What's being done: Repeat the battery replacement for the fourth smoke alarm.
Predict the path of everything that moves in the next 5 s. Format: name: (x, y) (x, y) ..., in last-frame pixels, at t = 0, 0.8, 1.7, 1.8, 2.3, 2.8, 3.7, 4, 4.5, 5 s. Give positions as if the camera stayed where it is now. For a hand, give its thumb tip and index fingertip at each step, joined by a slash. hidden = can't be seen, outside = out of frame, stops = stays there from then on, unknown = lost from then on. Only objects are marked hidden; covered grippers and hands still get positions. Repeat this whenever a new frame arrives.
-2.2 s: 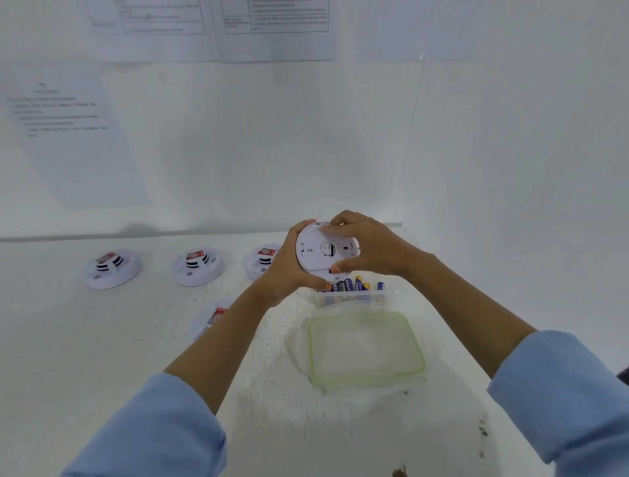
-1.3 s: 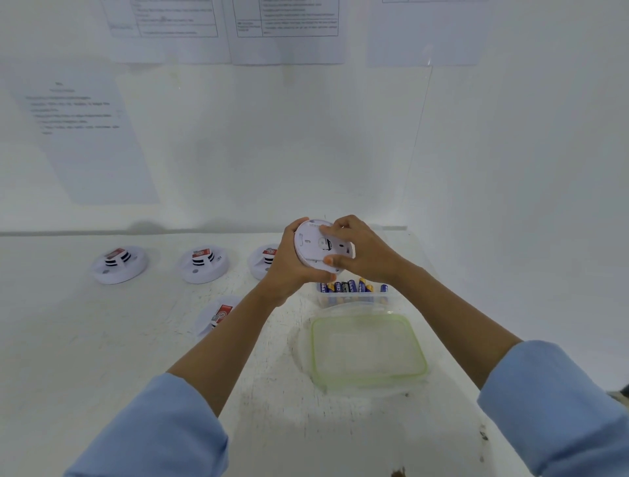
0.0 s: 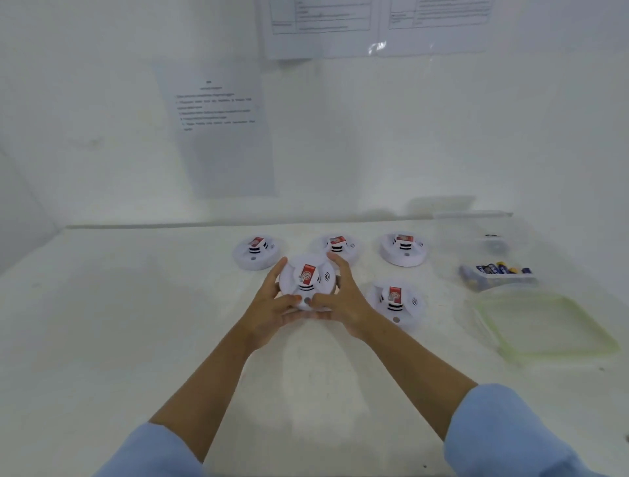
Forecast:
white round smoke alarm: (308, 280) (283, 293) stops
left hand: (306, 301)/(294, 260) (276, 304)/(272, 270) stops
right hand: (304, 298)/(323, 255) (279, 311)/(302, 270) (283, 308)/(303, 271) (284, 306)/(304, 269) (302, 300)/(301, 273) stops

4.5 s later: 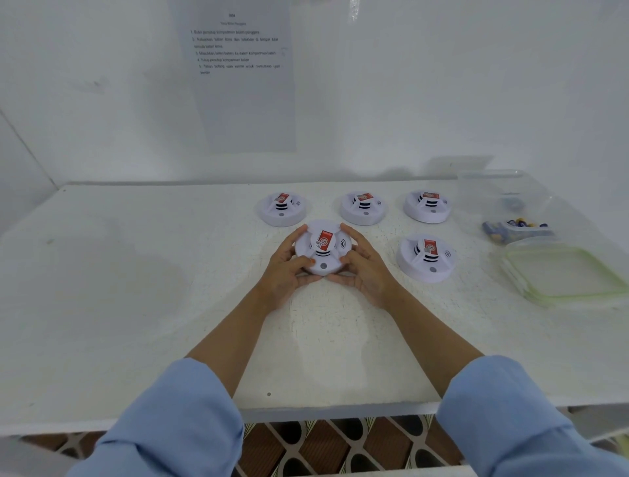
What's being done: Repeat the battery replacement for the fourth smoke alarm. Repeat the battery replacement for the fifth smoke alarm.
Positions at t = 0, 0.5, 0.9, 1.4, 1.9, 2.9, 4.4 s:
white round smoke alarm: (282, 208) (282, 208) (282, 208) (282, 208) (282, 208) (281, 204) (520, 178)
left hand: (314, 255)/(310, 228) (315, 254)/(310, 228) (314, 254)/(310, 228) (313, 255)/(307, 228) (314, 250)/(304, 231) (280, 227)/(272, 195) (520, 211)/(500, 152)
right hand: (340, 248)/(338, 226) (340, 249)/(338, 226) (340, 249)/(338, 227) (339, 250)/(335, 226) (337, 250)/(334, 234) (290, 223)/(296, 198) (522, 198)/(512, 163)

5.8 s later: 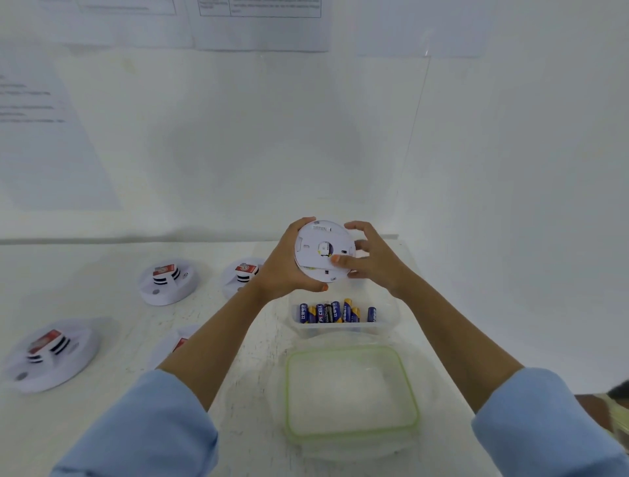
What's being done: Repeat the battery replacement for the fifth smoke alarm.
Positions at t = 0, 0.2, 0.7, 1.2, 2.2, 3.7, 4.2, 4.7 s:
white round smoke alarm: (325, 251) (324, 249) (318, 254) (314, 258) (285, 301) (287, 273) (287, 268) (295, 266)
white alarm back plate: (325, 249) (325, 247) (319, 253) (317, 255) (347, 369) (345, 385) stops
blue and yellow battery: hidden hidden hidden hidden (297, 298) (299, 275) (324, 263) hidden
black battery: hidden hidden hidden hidden (307, 301) hidden (305, 268) (313, 266)
left hand: (328, 287)/(316, 225) (327, 285)/(316, 221) (320, 293)/(312, 226) (319, 299)/(311, 229) (293, 349)/(277, 266) (291, 315)/(284, 244) (292, 308)/(281, 241) (299, 306)/(287, 239)
right hand: (331, 258)/(341, 229) (327, 272)/(325, 226) (320, 275)/(316, 231) (319, 279)/(311, 233) (358, 399)/(341, 347) (294, 292)/(295, 271) (316, 287)/(322, 256) (311, 257)/(314, 250)

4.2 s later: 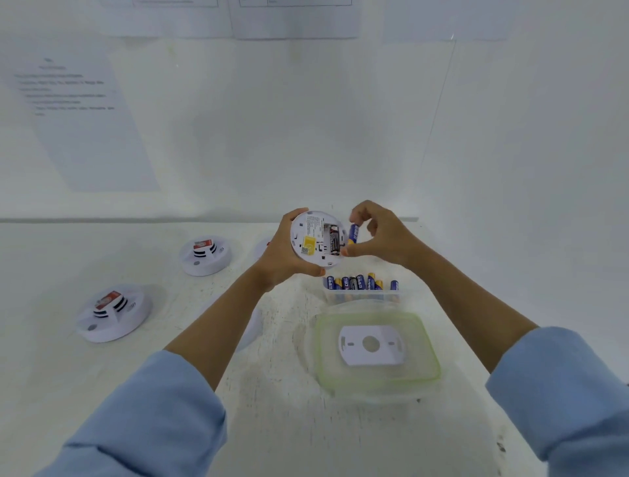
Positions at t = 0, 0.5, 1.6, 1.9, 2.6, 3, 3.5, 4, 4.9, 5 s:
white round smoke alarm: (318, 239) (325, 237) (322, 229) (324, 226) (327, 216) (323, 216) (324, 220) stops
blue and yellow battery: (353, 235) hidden hidden (381, 281) stops
black battery: (334, 240) (342, 238) (376, 275) (370, 285) stops
black battery: hidden hidden hidden (374, 246) (375, 244) (357, 201) (334, 223) stops
left hand: (322, 276)/(311, 216) (328, 275)/(317, 214) (330, 266)/(313, 207) (329, 261)/(317, 203) (331, 247)/(321, 196) (330, 247)/(318, 197) (332, 255)/(319, 200) (335, 264)/(320, 203) (330, 258)/(322, 202) (330, 256)/(322, 202)
right hand: (345, 257)/(351, 228) (340, 230)/(342, 225) (367, 269)/(369, 262) (388, 234)/(381, 226) (382, 239)/(373, 242) (357, 215)/(351, 194) (334, 232)/(327, 207) (333, 235)/(337, 190) (376, 243)/(372, 227) (384, 232)/(374, 229)

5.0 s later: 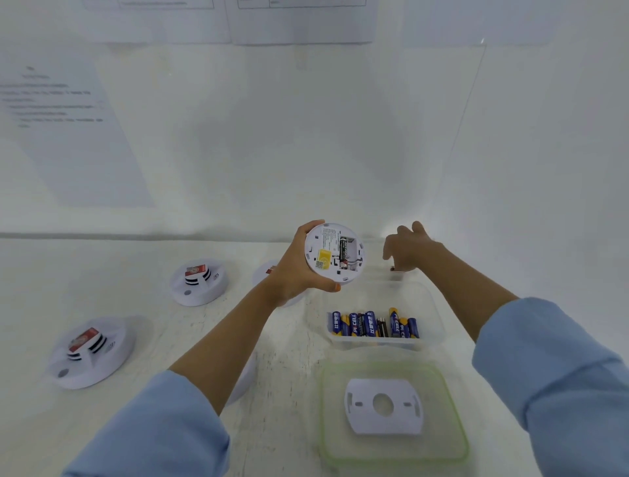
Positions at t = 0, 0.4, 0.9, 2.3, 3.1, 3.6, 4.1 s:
white round smoke alarm: (334, 253) (332, 249) (331, 253) (302, 361) (317, 341) stops
white alarm back plate: (383, 405) (383, 405) (383, 405) (376, 405) (327, 348) (318, 339) (320, 337)
black battery: (344, 252) (341, 248) (341, 250) (317, 358) hidden hidden hidden
black battery: (394, 270) (389, 264) (351, 240) (330, 355) hidden hidden hidden
left hand: (336, 292)/(328, 228) (335, 287)/(326, 224) (336, 296)/(324, 228) (308, 437)/(296, 319) (327, 409)/(313, 298) (329, 393)/(312, 288) (328, 403)/(312, 291)
right hand: (397, 259)/(386, 254) (385, 271)/(396, 261) (346, 252)/(349, 227) (382, 433)/(369, 368) (325, 376)/(323, 304) (322, 376)/(310, 299) (318, 367)/(303, 299)

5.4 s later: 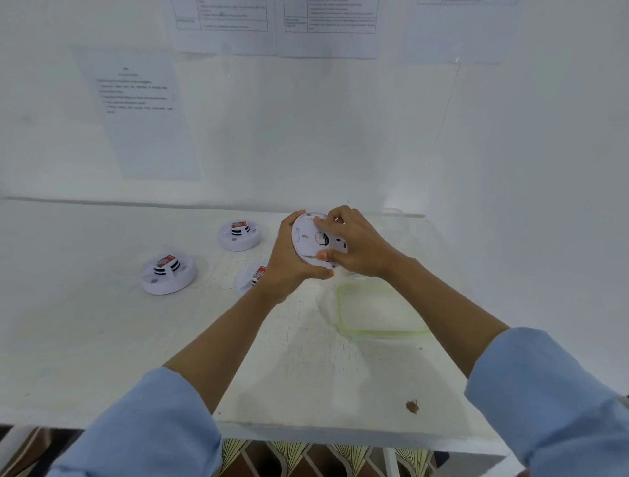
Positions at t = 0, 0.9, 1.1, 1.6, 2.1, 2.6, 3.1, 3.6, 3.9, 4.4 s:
white round smoke alarm: (319, 241) (193, 202) (178, 202) (161, 214) (168, 220) (173, 222) (166, 220) stops
left hand: (332, 277)/(311, 220) (184, 212)/(175, 181) (169, 213)/(166, 189) (155, 231)/(155, 197) (163, 233)/(167, 208) (165, 234)/(170, 213) (159, 230)/(162, 203) (156, 233)/(167, 210) stops
right hand: (318, 254)/(314, 222) (199, 205)/(190, 197) (177, 201)/(189, 191) (158, 233)/(175, 207) (162, 236)/(173, 219) (163, 237)/(186, 212) (164, 234)/(180, 205) (166, 233)/(173, 210) stops

